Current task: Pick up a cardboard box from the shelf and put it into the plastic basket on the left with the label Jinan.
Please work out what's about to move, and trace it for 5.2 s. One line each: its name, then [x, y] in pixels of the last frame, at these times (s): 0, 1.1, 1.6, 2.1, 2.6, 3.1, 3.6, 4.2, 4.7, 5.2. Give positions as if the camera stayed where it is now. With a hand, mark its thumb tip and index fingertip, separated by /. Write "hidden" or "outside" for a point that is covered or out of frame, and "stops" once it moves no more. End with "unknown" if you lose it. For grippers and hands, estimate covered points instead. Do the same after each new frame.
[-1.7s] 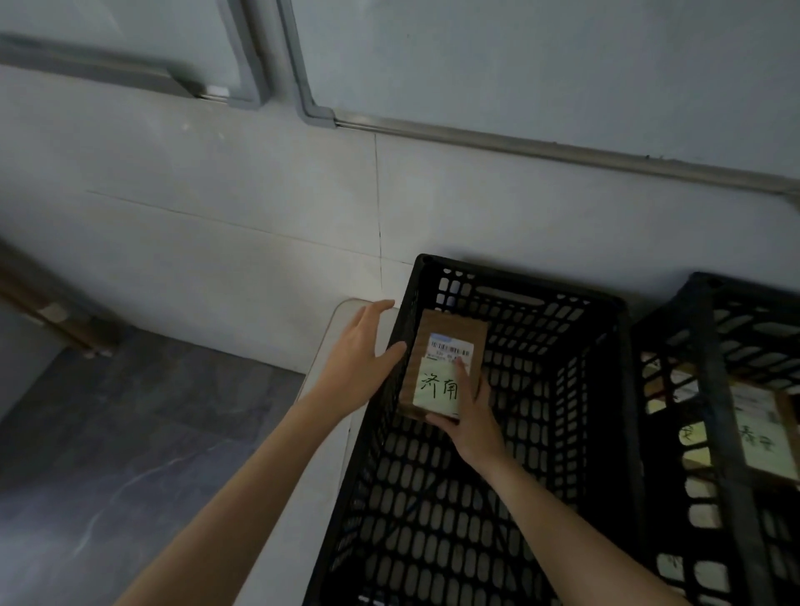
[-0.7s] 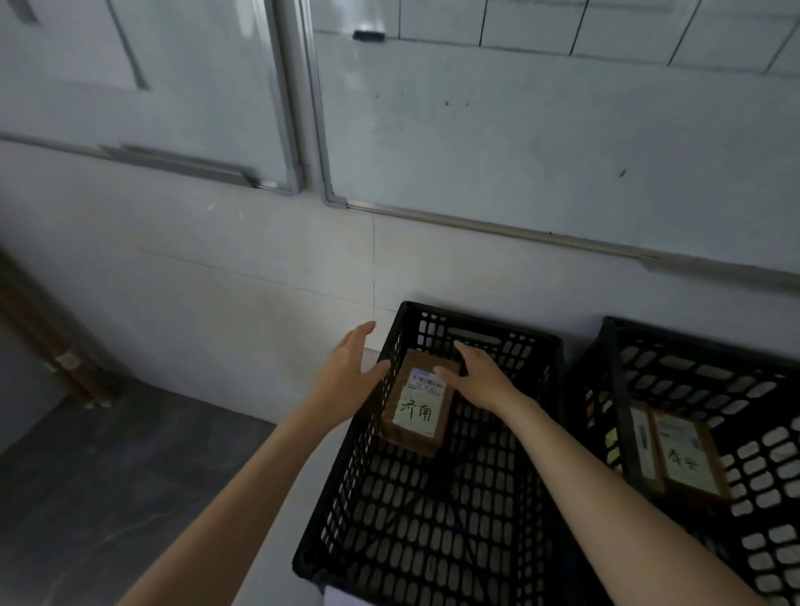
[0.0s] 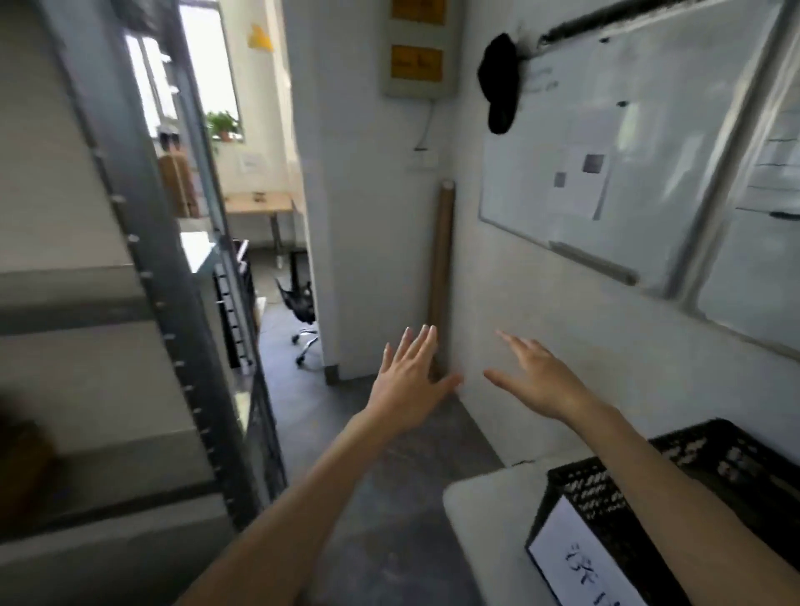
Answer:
left hand: [460, 370]/[431, 321] outside outside outside outside outside outside outside/[64, 509] unknown
right hand: [484, 369]/[499, 327] outside outside outside outside outside outside outside unknown

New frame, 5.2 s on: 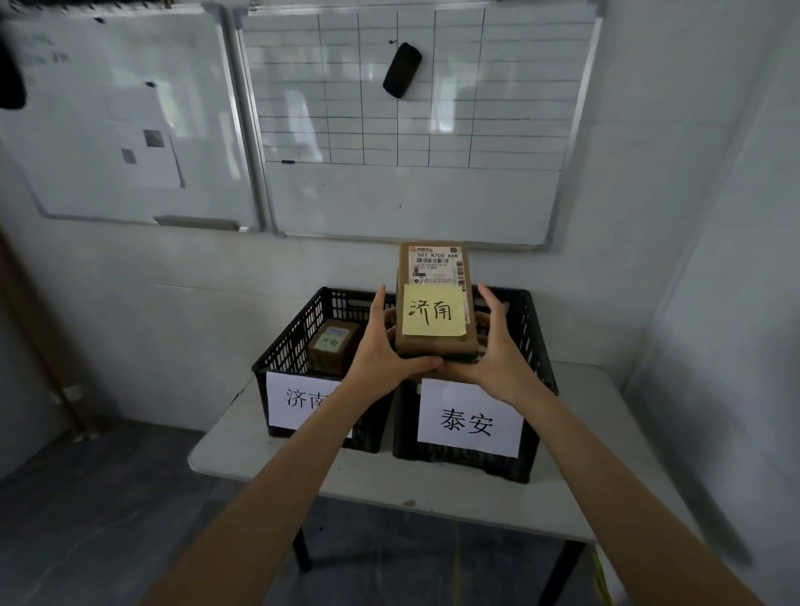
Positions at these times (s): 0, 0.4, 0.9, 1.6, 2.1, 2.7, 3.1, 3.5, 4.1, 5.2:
cardboard box with green tape and yellow note: [435, 301] [417, 282] [354, 272] [362, 330] [362, 338] stops
left hand: [438, 363]/[382, 290] [425, 328]/[391, 276] [354, 302]/[342, 270] [323, 304]/[322, 300] [316, 316]/[318, 311] [321, 318]/[323, 312] [322, 315]/[324, 309] [308, 290]/[304, 278] [163, 318]/[103, 285] unknown
right hand: [434, 367]/[478, 286] [407, 331]/[445, 271] [342, 303]/[370, 263] [355, 349]/[376, 319] [357, 362]/[375, 330] [359, 364]/[376, 336] [350, 349]/[371, 329] [338, 292]/[356, 287] [205, 295]/[211, 259] unknown

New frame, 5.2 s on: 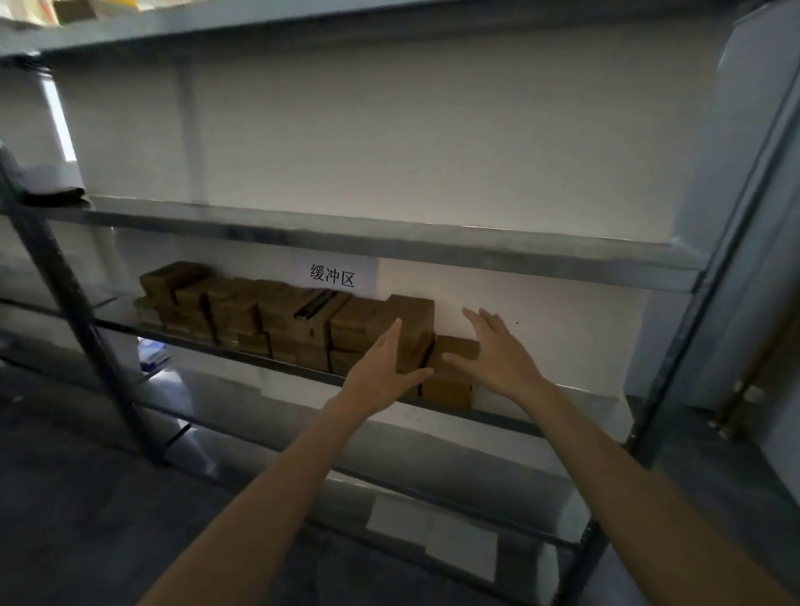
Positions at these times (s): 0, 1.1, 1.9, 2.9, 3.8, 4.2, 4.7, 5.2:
yellowish cardboard box with handwritten numbers: [450, 372] [456, 361] [460, 357] [775, 431] hidden hidden hidden hidden
left hand: [436, 368]/[399, 313] [459, 384]/[430, 342] [467, 381]/[444, 335] [723, 392]/[735, 358] unknown
right hand: [439, 351]/[464, 305] [446, 385]/[471, 346] [454, 387]/[478, 344] [788, 446]/outside unknown

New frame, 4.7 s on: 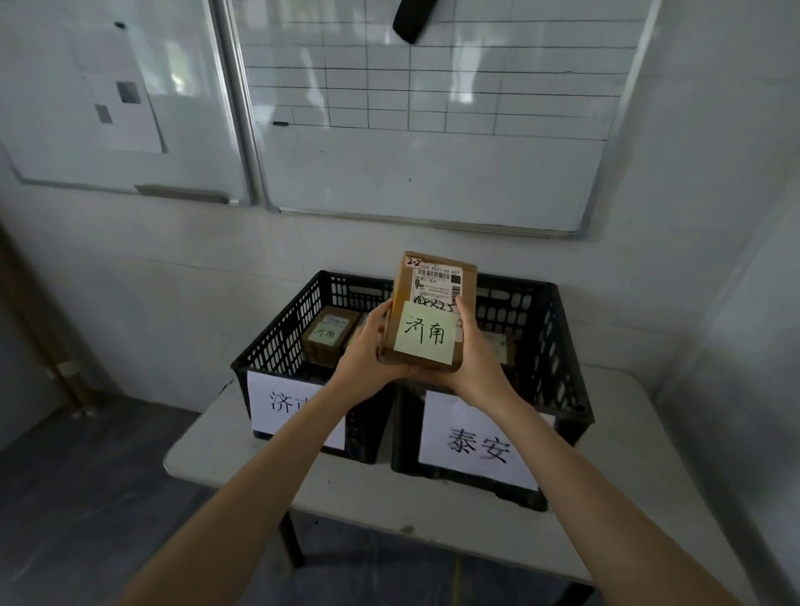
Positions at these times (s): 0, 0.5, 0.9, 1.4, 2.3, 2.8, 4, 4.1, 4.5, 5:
yellowish cardboard box with handwritten numbers: [429, 312] [349, 276] [338, 293] [327, 303] stops
left hand: [430, 366]/[393, 301] [312, 292]/[311, 268] [283, 295]/[287, 285] [266, 298]/[275, 285] [273, 293]/[279, 286] [271, 245]/[256, 225] unknown
right hand: [408, 371]/[457, 293] [330, 307]/[369, 258] [322, 315]/[356, 279] [316, 325]/[339, 290] [315, 308]/[339, 286] [319, 246]/[339, 224] unknown

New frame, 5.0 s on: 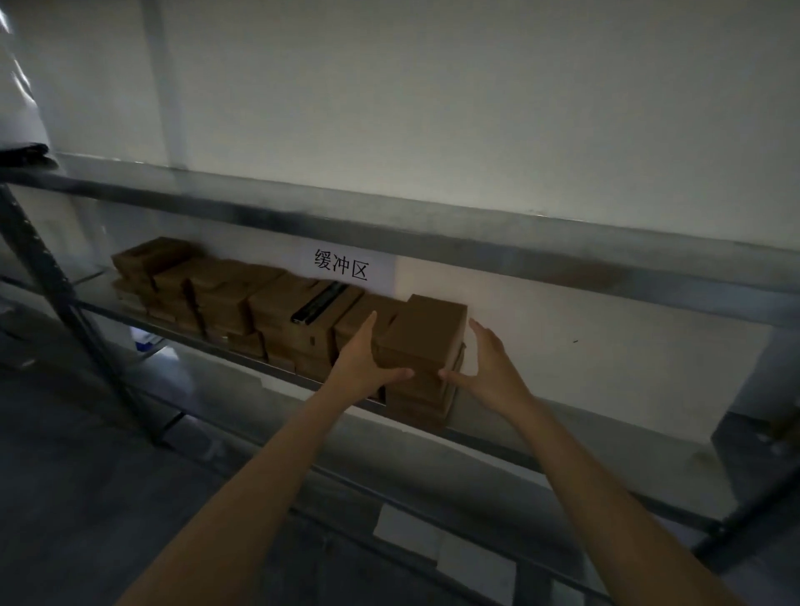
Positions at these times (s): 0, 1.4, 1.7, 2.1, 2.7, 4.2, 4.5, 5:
tall plain cardboard box with green note: [422, 341] [436, 343] [487, 402] outside hidden hidden hidden hidden
left hand: [417, 372]/[373, 312] [406, 386]/[409, 322] [462, 430]/[471, 351] outside unknown
right hand: [430, 371]/[471, 317] [407, 392]/[473, 323] [459, 442]/[579, 387] outside unknown

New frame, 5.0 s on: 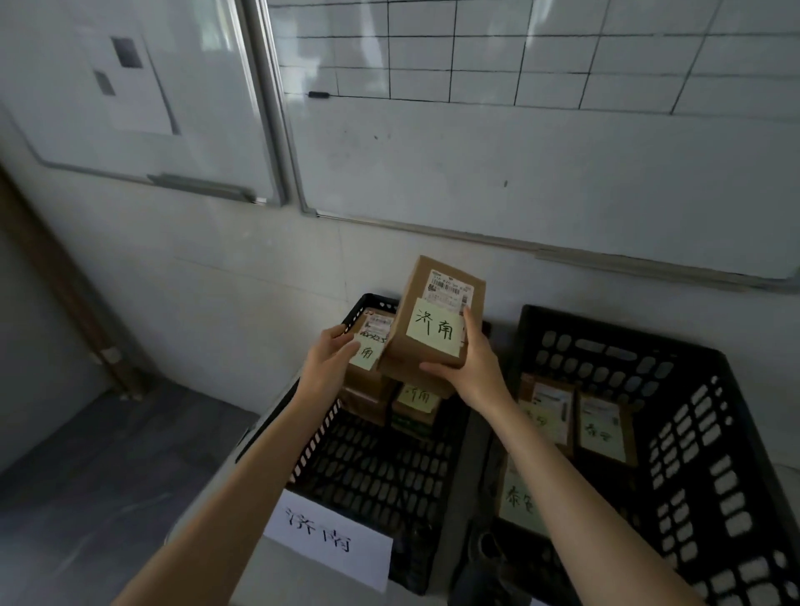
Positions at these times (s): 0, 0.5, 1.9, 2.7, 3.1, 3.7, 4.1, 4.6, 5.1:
tall plain cardboard box with green note: [432, 326] [427, 359] [419, 360] [402, 437] hidden hidden hidden hidden hidden
left hand: [355, 342]/[347, 327] [349, 319]/[342, 307] [344, 312]/[348, 307] outside unknown
right hand: [416, 365]/[465, 305] [410, 388]/[450, 340] [396, 335]/[425, 323] outside unknown

